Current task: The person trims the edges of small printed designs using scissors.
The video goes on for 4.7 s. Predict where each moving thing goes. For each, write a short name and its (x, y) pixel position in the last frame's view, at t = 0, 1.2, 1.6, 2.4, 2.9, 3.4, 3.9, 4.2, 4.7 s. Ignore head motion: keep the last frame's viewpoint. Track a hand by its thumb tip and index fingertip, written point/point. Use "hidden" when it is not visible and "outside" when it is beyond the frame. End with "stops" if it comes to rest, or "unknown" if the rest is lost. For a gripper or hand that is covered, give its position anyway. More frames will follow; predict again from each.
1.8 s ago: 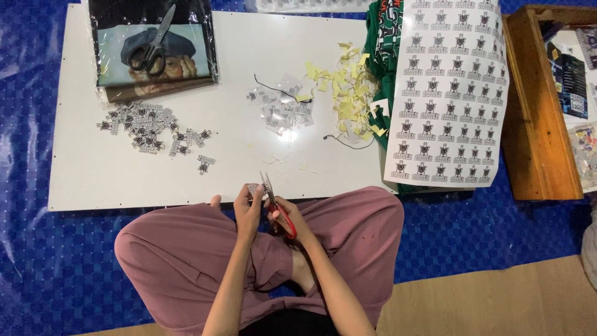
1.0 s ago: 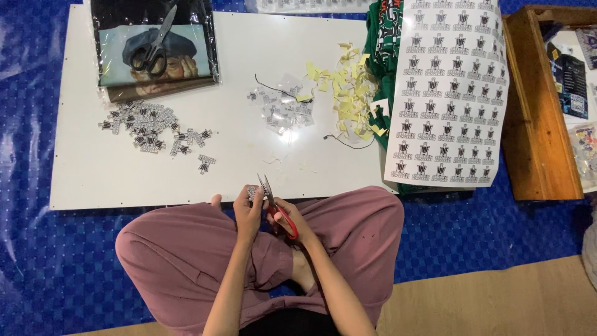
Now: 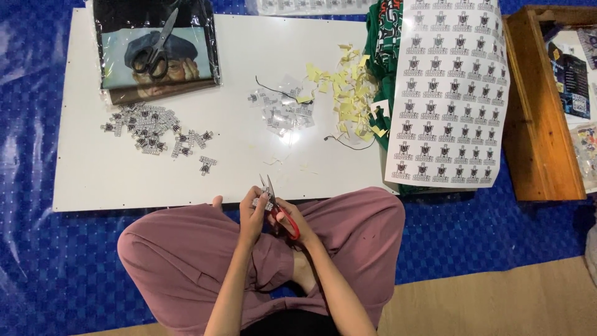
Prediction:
small printed logo cutout: (263, 200) (260, 201) (271, 203) stops

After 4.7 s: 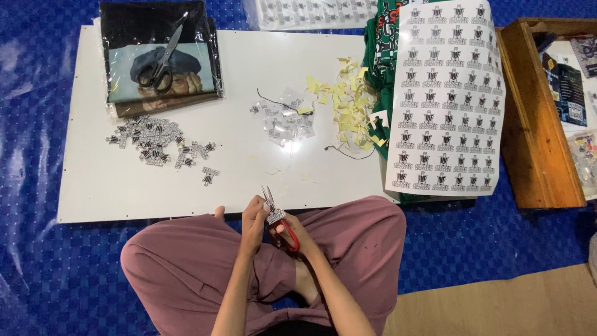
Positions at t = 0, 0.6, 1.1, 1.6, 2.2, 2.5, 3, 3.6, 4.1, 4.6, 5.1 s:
red-handled scissors: (278, 218) (277, 220) (276, 220) (275, 222) (277, 218) (277, 218) (284, 215) (298, 205) (295, 208) (274, 216) (278, 216)
small printed logo cutout: (273, 213) (271, 213) (266, 214) (264, 216) (266, 210) (257, 205) (258, 204) (270, 208) (265, 196) (256, 192) (261, 195)
left hand: (270, 206)/(264, 222) (267, 206)/(256, 221) (262, 206)/(257, 220) (261, 207)/(260, 219) (268, 208)/(265, 210) (264, 203)/(264, 209) (264, 206)/(262, 211) (274, 207)/(272, 217) (269, 200)/(269, 208) (260, 196)/(259, 208) (265, 199)/(266, 209)
right hand: (278, 231)/(267, 222) (278, 232)/(267, 223) (276, 233)/(263, 221) (274, 233)/(264, 224) (276, 232)/(264, 222) (276, 229)/(265, 219) (283, 216)/(271, 210) (278, 208)/(287, 199) (276, 210)/(283, 201) (268, 222)/(262, 218) (273, 223)/(264, 218)

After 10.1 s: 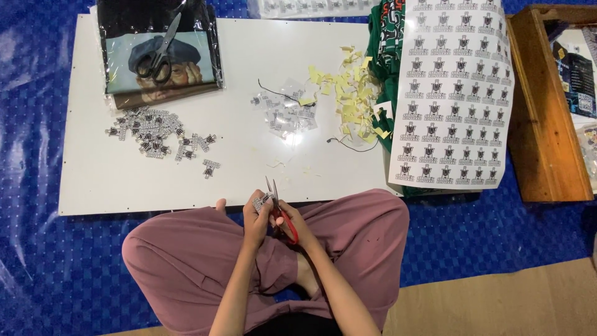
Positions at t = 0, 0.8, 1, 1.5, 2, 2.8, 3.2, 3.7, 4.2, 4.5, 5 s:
red-handled scissors: (280, 209) (302, 197) (307, 196) (277, 209) stops
small printed logo cutout: (263, 201) (275, 205) (278, 193) (256, 184) (261, 186) stops
left hand: (269, 198)/(270, 209) (284, 210)/(278, 214) (281, 199)/(277, 201) (256, 188)/(259, 194) (268, 192)/(266, 197) stops
right hand: (278, 220)/(266, 213) (282, 201)/(291, 193) (286, 197)/(296, 190) (266, 216)/(263, 210) (270, 216)/(265, 211) (276, 214)/(264, 201) (278, 214)/(267, 200) (276, 216)/(266, 196) (278, 215)/(268, 195) (278, 216)/(267, 198) (276, 216)/(266, 210)

